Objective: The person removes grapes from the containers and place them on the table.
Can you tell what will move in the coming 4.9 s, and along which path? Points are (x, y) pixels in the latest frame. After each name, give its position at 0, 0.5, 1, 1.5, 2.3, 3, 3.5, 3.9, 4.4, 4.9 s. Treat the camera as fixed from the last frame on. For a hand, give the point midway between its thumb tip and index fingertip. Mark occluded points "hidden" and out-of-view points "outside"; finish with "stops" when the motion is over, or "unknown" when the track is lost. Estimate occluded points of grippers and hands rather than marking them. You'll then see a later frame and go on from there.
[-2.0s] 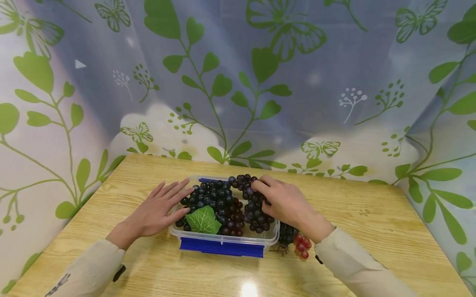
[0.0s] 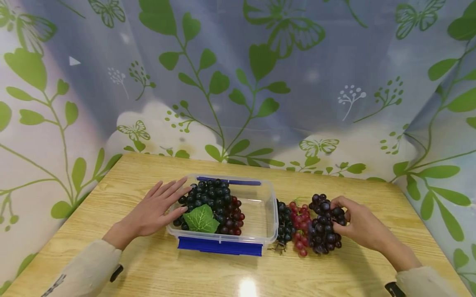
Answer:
right hand: (326, 212) (318, 217) (318, 216) (319, 215) (323, 201) (303, 196) (275, 193) (253, 198) (237, 208) (235, 213)

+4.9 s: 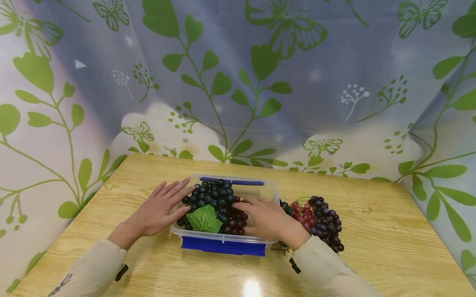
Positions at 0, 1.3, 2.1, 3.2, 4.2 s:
dark red grape bunch: (236, 219) (235, 218) (237, 217) (253, 206) (307, 195)
right hand: (238, 213) (241, 218) (242, 218) (260, 202) (315, 189)

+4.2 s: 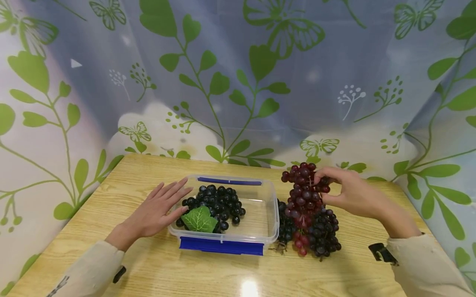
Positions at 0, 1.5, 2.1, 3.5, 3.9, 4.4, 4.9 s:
dark red grape bunch: (304, 195) (345, 225) stops
right hand: (313, 188) (350, 224) (350, 227) (354, 217) (352, 206) (344, 201) (328, 196)

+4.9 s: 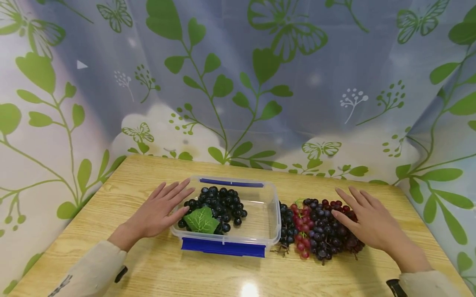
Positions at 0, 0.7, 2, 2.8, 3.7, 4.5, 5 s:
black grape bunch with green leaves: (213, 210) (213, 210) (213, 210) (213, 210) (206, 211) (215, 206) (229, 196)
right hand: (330, 198) (293, 194) (223, 203) (214, 211) (214, 206) (224, 193) (243, 179)

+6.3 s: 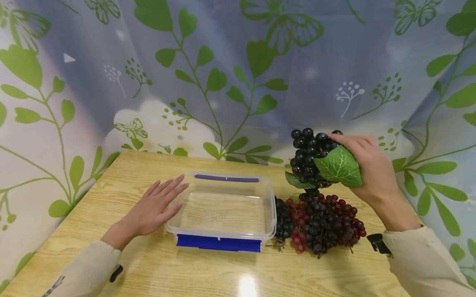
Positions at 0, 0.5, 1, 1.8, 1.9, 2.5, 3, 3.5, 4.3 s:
black grape bunch with green leaves: (321, 163) (367, 174) (402, 200) (388, 217) (386, 216) (378, 217) (372, 214) (369, 212) (365, 208)
right hand: (330, 156) (379, 162) (415, 181) (401, 200) (400, 199) (391, 193) (377, 185) (367, 180) (362, 183)

